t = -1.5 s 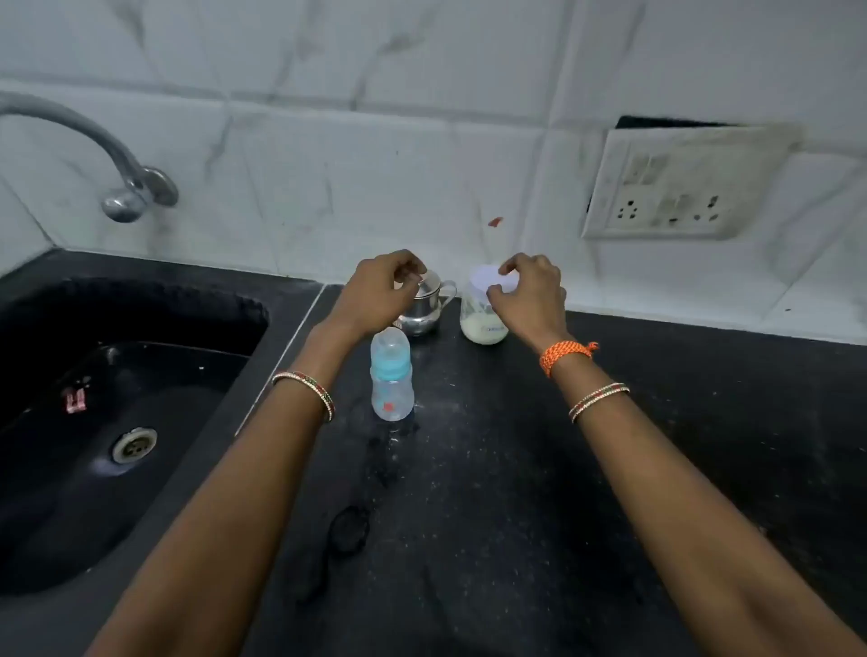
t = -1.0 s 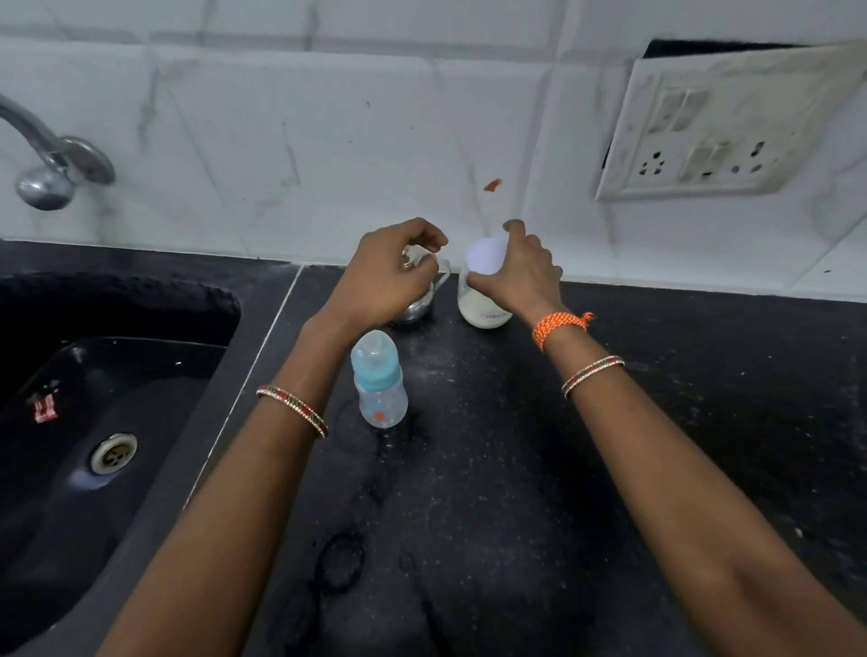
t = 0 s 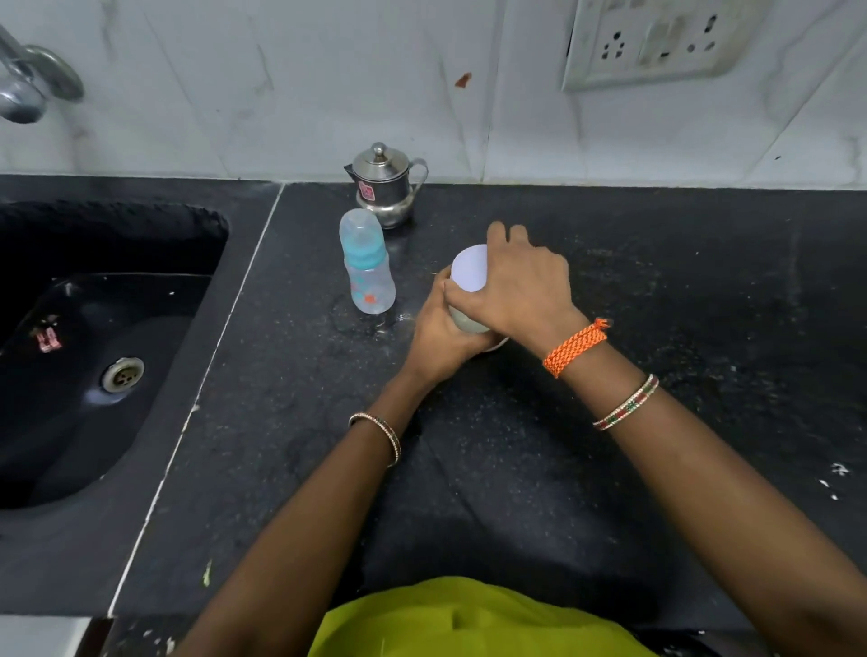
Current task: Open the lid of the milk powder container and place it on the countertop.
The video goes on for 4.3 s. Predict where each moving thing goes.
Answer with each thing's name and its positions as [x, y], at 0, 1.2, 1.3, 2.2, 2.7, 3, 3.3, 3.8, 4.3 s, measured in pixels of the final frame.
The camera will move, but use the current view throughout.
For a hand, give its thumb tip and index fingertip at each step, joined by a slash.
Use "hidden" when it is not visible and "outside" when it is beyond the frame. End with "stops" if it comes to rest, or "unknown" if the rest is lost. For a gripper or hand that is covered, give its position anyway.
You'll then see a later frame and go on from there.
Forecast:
clear milk powder jar: [474, 320] [484, 336] [486, 342] [492, 326] [492, 327] [491, 325] [492, 322] [493, 327] [493, 296]
lavender jar lid: [473, 268] [464, 274] [469, 287] [483, 276] [480, 281] [485, 282] [484, 287] [484, 285] [510, 232]
left hand: [509, 334]/[465, 270] [512, 323]/[461, 274] [511, 332]/[475, 275] [511, 335]/[478, 276] [510, 334]/[475, 273] [508, 335]/[470, 269] [511, 332]/[479, 276] [510, 333]/[473, 272] [518, 313]/[477, 260]
right hand: [443, 275]/[494, 227] [435, 286]/[473, 260] [446, 309]/[467, 272] [439, 301]/[497, 267] [496, 308]/[467, 238] [510, 270]/[479, 248] [466, 300]/[422, 294] [494, 323]/[449, 233] [478, 255]/[504, 212]

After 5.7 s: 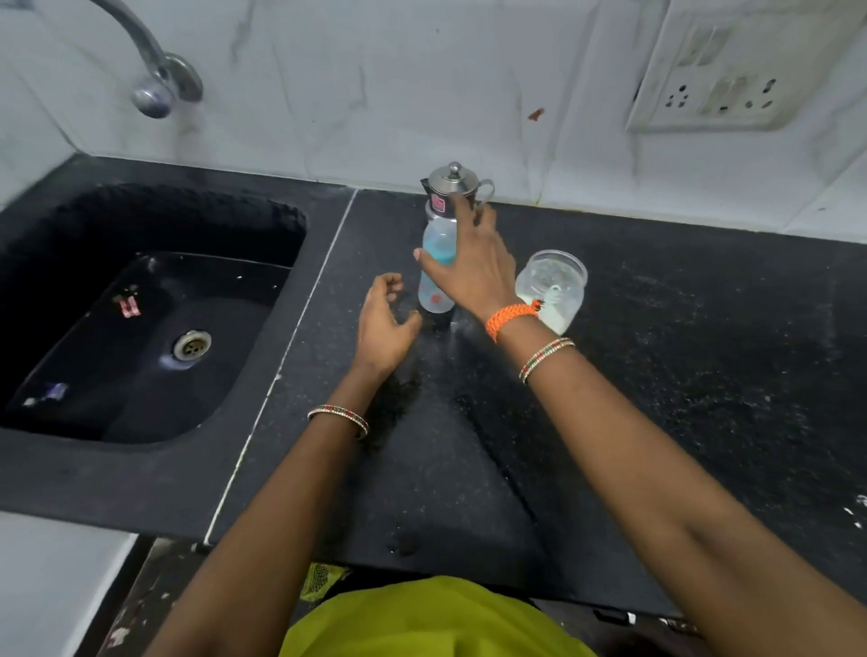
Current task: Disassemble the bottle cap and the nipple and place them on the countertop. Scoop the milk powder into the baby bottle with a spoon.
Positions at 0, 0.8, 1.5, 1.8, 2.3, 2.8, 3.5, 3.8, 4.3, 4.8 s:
translucent baby bottle: [436, 286] [376, 346] [376, 322] [411, 299] [387, 339] [402, 330] [416, 329] stops
clear bottle cap: [440, 234] [421, 268] [441, 307] [445, 307] [453, 306] stops
nipple with blue ring: [440, 255] [406, 295] [383, 279] [435, 267] [417, 251] [444, 270] [471, 344] stops
left hand: [419, 316]/[402, 281] [384, 314]/[427, 332] [404, 313]/[381, 289] [427, 303]/[394, 276] [404, 284]/[467, 327] [429, 331]/[413, 302] [457, 341]/[397, 276] [493, 304]/[490, 259] [553, 316]/[514, 251] [552, 327]/[530, 272]
right hand: [419, 253]/[449, 202] [408, 297]/[398, 273] [444, 315]/[448, 284] [404, 251]/[413, 293] [401, 268]/[392, 269] [426, 287]/[443, 261] [477, 325]/[488, 285] [576, 254]/[562, 258] [550, 276]/[545, 269] [555, 284]/[556, 277]

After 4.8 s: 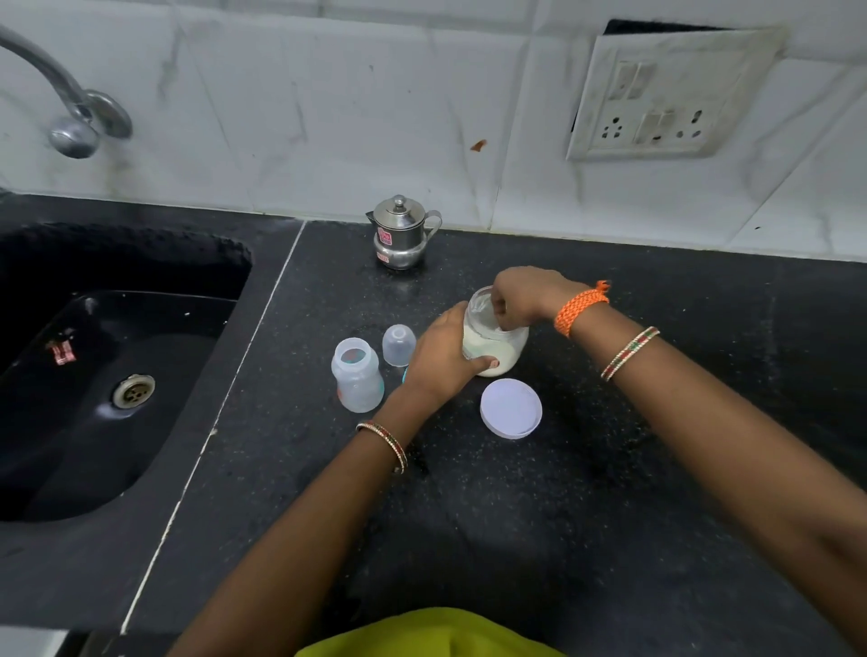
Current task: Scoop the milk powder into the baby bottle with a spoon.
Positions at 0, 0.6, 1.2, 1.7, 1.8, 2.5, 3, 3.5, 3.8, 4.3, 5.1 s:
mint green measuring spoon: hidden hidden [482, 325] [488, 323] [493, 318] [504, 310] [501, 322] [519, 287] [451, 296] [370, 337] [352, 357]
left hand: [498, 364]/[475, 307] [420, 372]/[431, 323] [434, 370]/[458, 327] [437, 367]/[462, 325] [434, 368]/[461, 326] [425, 368]/[452, 325] [423, 374]/[452, 332] [422, 351]/[451, 314] [339, 352]/[353, 314] [356, 403]/[320, 351] [377, 390]/[349, 354]
right hand: [499, 319]/[501, 311] [491, 318]/[496, 317] [487, 308]/[494, 313] [489, 308]/[504, 316] [498, 304]/[511, 312] [523, 291]/[533, 301] [515, 306]/[525, 312] [544, 272]/[546, 287] [484, 282]/[484, 292] [392, 314]/[399, 323] [385, 382]/[373, 361]

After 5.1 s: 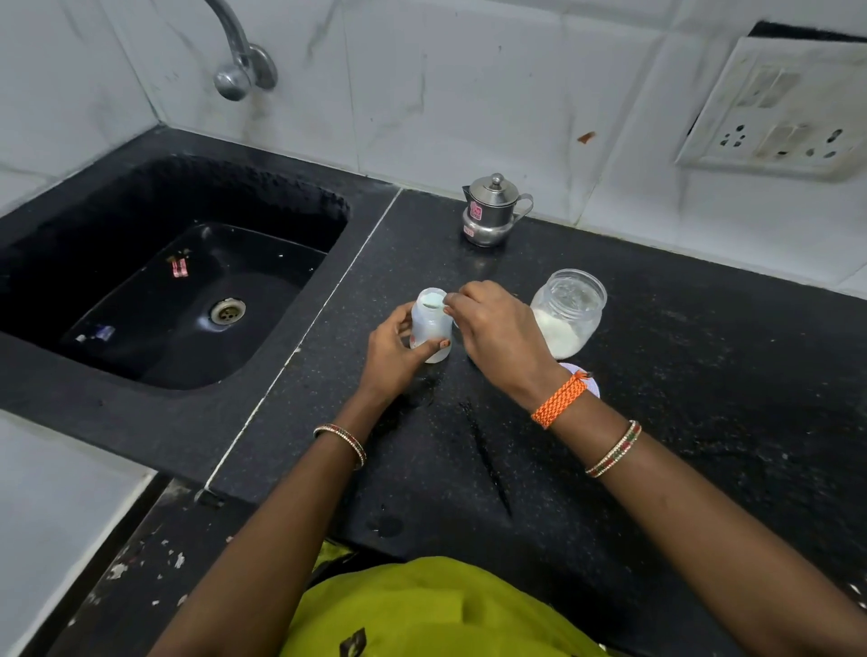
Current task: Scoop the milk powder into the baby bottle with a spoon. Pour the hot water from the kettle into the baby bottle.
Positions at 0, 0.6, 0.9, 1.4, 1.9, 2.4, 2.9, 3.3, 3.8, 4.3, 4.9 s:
mint green measuring spoon: [436, 303] [441, 305] [442, 305] [443, 302] [444, 300] [569, 241] [574, 295] [568, 318] stops
small steel kettle: [490, 210] [490, 210] [490, 210] [490, 210] [490, 210] [490, 210] [490, 210] [490, 210] [490, 210] [491, 208] [526, 175]
left hand: [447, 344]/[428, 306] [447, 345]/[429, 309] [447, 345]/[428, 309] [448, 345]/[426, 309] [446, 346]/[427, 310] [441, 331]/[397, 285] [531, 309]/[554, 280] [531, 311]/[558, 284] [475, 208]/[499, 181] [469, 225]/[464, 207] [487, 173]/[494, 176]
right hand: [460, 333]/[454, 311] [473, 308]/[457, 293] [480, 314]/[462, 296] [483, 317]/[465, 293] [480, 302]/[460, 285] [608, 260]/[610, 255] [590, 294]/[591, 291] [572, 312]/[585, 307] [579, 223]/[574, 216] [505, 226]/[516, 221] [572, 151]/[572, 145]

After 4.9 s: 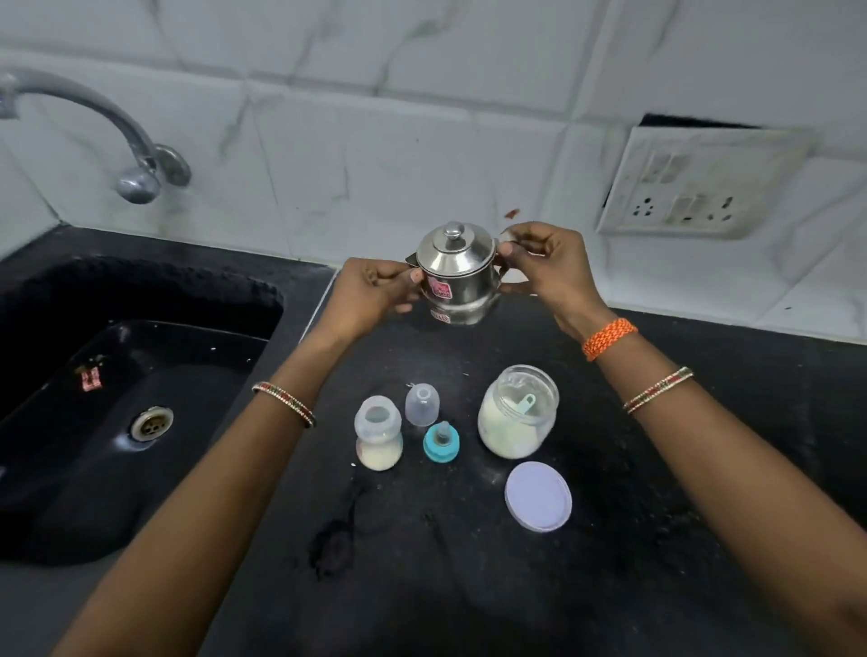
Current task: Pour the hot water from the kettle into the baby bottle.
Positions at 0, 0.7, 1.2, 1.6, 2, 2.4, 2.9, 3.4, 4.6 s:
small steel kettle: [458, 274] [445, 373] [444, 387] [452, 379] [456, 371] [459, 369] [461, 363] stops
left hand: [418, 274]/[425, 276] [376, 452]/[363, 417] [375, 470]/[359, 431] stops
right hand: [499, 248]/[498, 242] [472, 329]/[465, 323] [459, 344]/[449, 333] [467, 335]/[458, 323] [471, 326]/[462, 316] [475, 323]/[466, 312] [480, 319]/[471, 307] [480, 319]/[470, 302] [476, 310]/[469, 299]

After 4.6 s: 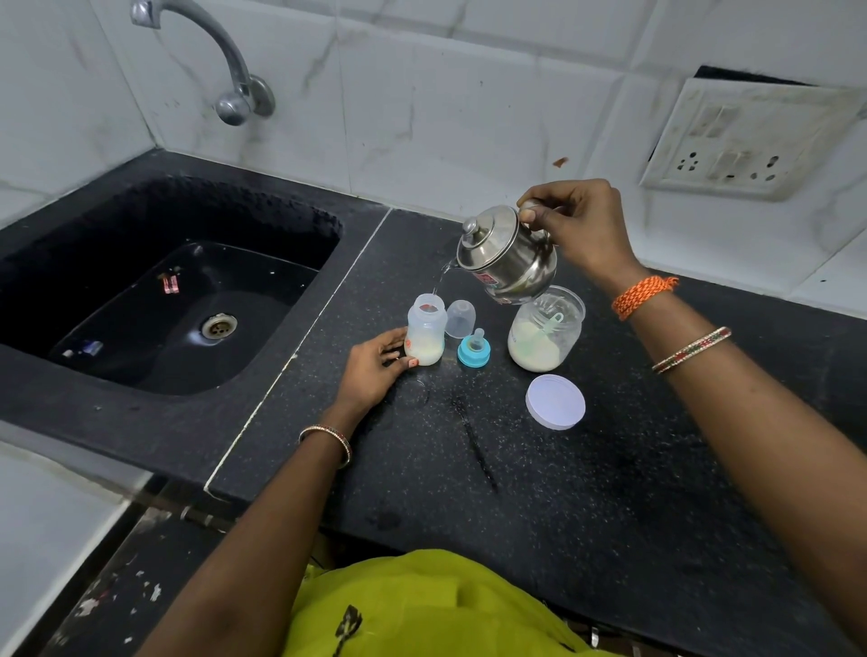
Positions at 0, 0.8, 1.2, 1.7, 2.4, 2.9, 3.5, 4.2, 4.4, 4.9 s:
small steel kettle: [507, 253] [506, 260] [500, 265] [502, 266] [502, 265] [498, 269] [496, 276] stops
right hand: [524, 210]/[519, 202] [520, 214]/[512, 207] [509, 219]/[506, 211] [511, 218]/[506, 212] [511, 217]/[507, 208] [505, 220]/[500, 212] [499, 229]/[494, 222] [501, 234]/[497, 227] [498, 234]/[493, 225] [492, 228]/[486, 223]

